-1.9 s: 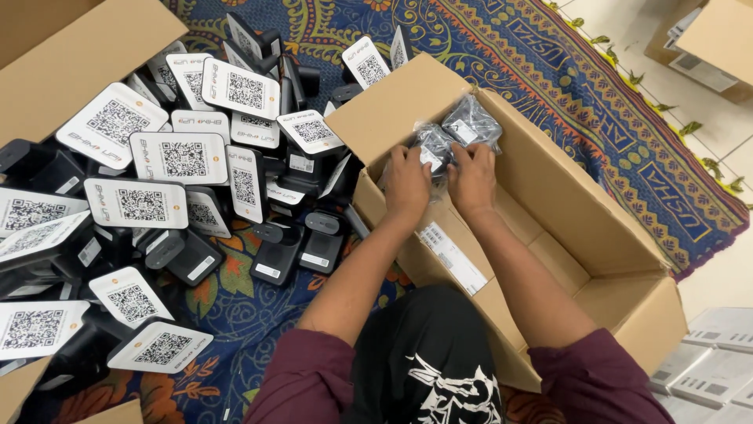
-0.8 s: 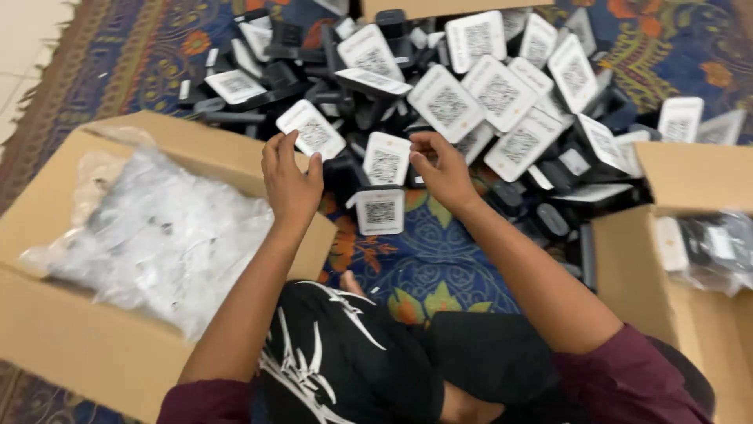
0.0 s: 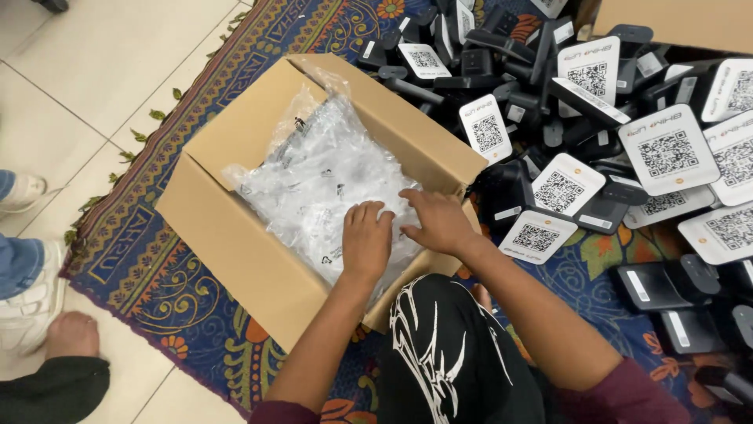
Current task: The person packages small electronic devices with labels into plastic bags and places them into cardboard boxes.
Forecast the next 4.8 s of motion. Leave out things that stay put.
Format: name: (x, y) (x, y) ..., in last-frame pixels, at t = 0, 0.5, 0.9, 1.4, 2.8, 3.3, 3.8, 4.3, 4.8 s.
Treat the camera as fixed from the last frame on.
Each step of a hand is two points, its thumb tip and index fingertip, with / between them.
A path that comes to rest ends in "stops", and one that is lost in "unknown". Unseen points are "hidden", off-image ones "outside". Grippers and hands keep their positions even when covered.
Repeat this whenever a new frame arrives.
clear plastic bag: (406, 212) (403, 176) (399, 181) (420, 194) (401, 253) (379, 237) (386, 239) (394, 236) (393, 242)
left hand: (389, 227)/(391, 215) (375, 217)/(365, 198) (380, 214)/(368, 185) (406, 215)/(398, 200) (392, 239)/(375, 210) (372, 235)/(364, 227) (380, 244)/(375, 214) (371, 238)/(365, 213) (383, 237)/(377, 220)
right hand: (404, 230)/(403, 195) (416, 193)/(404, 180) (412, 199)/(424, 195) (447, 188)/(443, 180) (415, 224)/(419, 218) (404, 236)/(404, 220) (403, 231)/(403, 226) (430, 210)/(431, 210) (407, 227)/(403, 227)

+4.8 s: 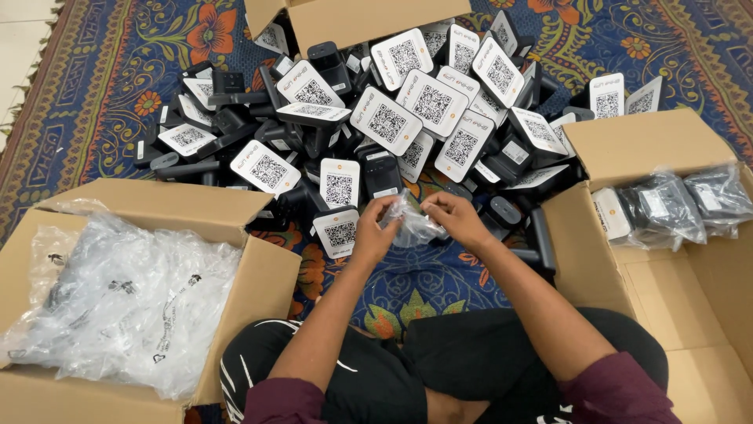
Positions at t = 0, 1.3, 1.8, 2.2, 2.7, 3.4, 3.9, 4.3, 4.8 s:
clear plastic bag: (412, 223) (412, 216) (404, 188) (408, 190) (409, 189) (423, 178) (427, 191) (457, 214) (423, 234)
left hand: (403, 218)/(397, 200) (368, 199)/(368, 197) (352, 190)/(352, 183) (372, 199)/(374, 187) (377, 207)/(380, 204) (369, 202)/(369, 181) (382, 216)/(380, 183) (397, 226)/(395, 216) (389, 206)/(388, 195)
right hand: (427, 208)/(423, 208) (460, 198)/(456, 198) (472, 180)/(468, 168) (465, 184)/(468, 168) (465, 189)/(471, 183) (490, 174)/(494, 167) (487, 177)/(493, 167) (504, 169)/(509, 155) (457, 187)/(454, 170)

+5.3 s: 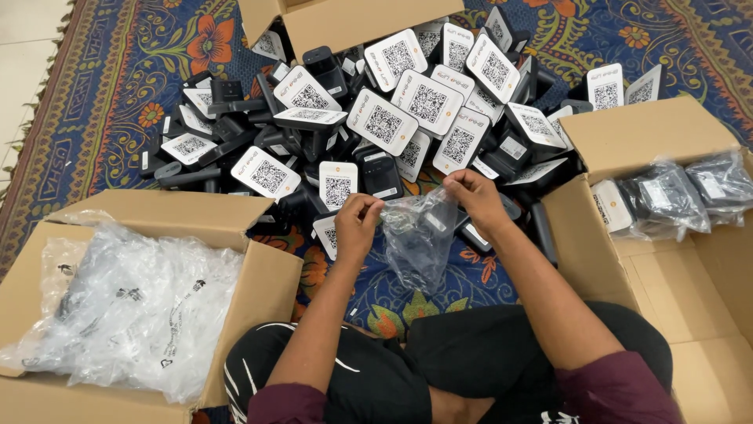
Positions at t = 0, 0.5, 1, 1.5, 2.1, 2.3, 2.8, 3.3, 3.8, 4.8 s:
clear plastic bag: (418, 236) (415, 225) (410, 242) (416, 203) (406, 198) (406, 193) (412, 188) (415, 200) (411, 194) (405, 191)
left hand: (382, 202)/(379, 203) (374, 199)/(373, 198) (405, 213)/(402, 205) (360, 195)/(356, 204) (353, 194)/(350, 193) (337, 192)/(340, 194) (330, 183)/(338, 189) (348, 192)/(355, 192) (348, 194)/(359, 195) (349, 200)/(335, 177)
right hand: (448, 183)/(445, 183) (455, 174)/(452, 177) (413, 211)/(412, 192) (468, 166)/(466, 163) (455, 178)/(451, 175) (464, 170)/(462, 167) (482, 160)/(477, 164) (478, 165)/(473, 170) (469, 171)/(456, 175) (456, 179)/(461, 159)

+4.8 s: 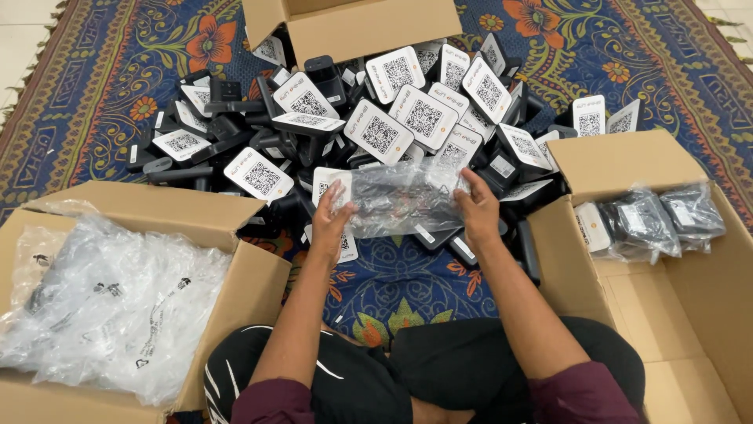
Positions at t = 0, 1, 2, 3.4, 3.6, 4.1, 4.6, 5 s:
clear plastic bag: (406, 199) (408, 188) (406, 183) (428, 240) (438, 260) (430, 261) (409, 234) (404, 234)
left hand: (351, 204)/(338, 181) (354, 203)/(354, 190) (340, 198)/(343, 197) (373, 201)/(372, 182) (391, 209)/(383, 184) (387, 211)/(389, 198) (363, 197)/(367, 201) (356, 195)/(362, 197)
right hand: (456, 190)/(462, 171) (457, 189)/(463, 168) (455, 194)/(463, 169) (454, 192)/(449, 176) (435, 204)/(433, 190) (425, 212)/(417, 196) (449, 182)/(452, 167) (432, 195)/(432, 179)

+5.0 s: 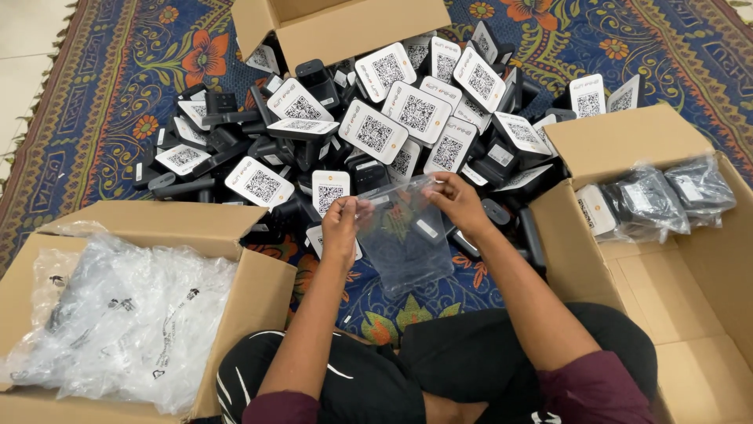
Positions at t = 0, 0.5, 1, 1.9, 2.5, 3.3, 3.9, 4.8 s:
clear plastic bag: (404, 236) (411, 248) (387, 216) (396, 186) (402, 195) (347, 156) (369, 190) (359, 180)
black device with white QR panel: (437, 220) (437, 220) (437, 220) (437, 220) (437, 220) (437, 220) (433, 224) (443, 204)
left hand: (352, 200)/(358, 201) (402, 208)/(392, 189) (346, 186)/(345, 184) (315, 197)/(315, 191) (395, 213)/(391, 202) (389, 214)/(379, 213) (393, 243)/(388, 237) (365, 228)/(360, 231)
right hand: (429, 194)/(429, 178) (404, 211)/(404, 202) (414, 213)/(415, 207) (466, 166)/(470, 165) (399, 225)/(397, 206) (425, 206)/(423, 205) (442, 218)/(452, 192) (464, 194)/(453, 187)

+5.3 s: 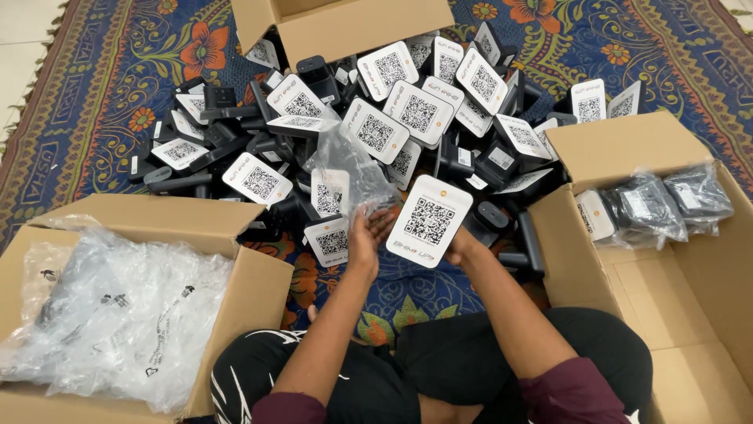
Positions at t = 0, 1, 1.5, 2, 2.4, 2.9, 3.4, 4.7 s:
clear plastic bag: (349, 171) (330, 163) (334, 167) (339, 185) (338, 181) (351, 181) (350, 178) (355, 176)
black device with white QR panel: (428, 221) (399, 207) (399, 205) (410, 195) (396, 198) (409, 195) (399, 194) (403, 186)
left hand: (359, 211)/(378, 206) (334, 200)/(338, 202) (345, 201)/(340, 200) (369, 215)/(366, 211) (368, 209)/(366, 208) (382, 223)/(378, 220) (381, 221)/(377, 220) (393, 231)/(389, 227)
right hand: (431, 210)/(414, 211) (443, 205)/(410, 213) (442, 201)/(411, 210) (450, 185)/(404, 204) (423, 205)/(404, 218) (446, 186)/(404, 203) (421, 201)/(404, 213) (440, 189)/(419, 210)

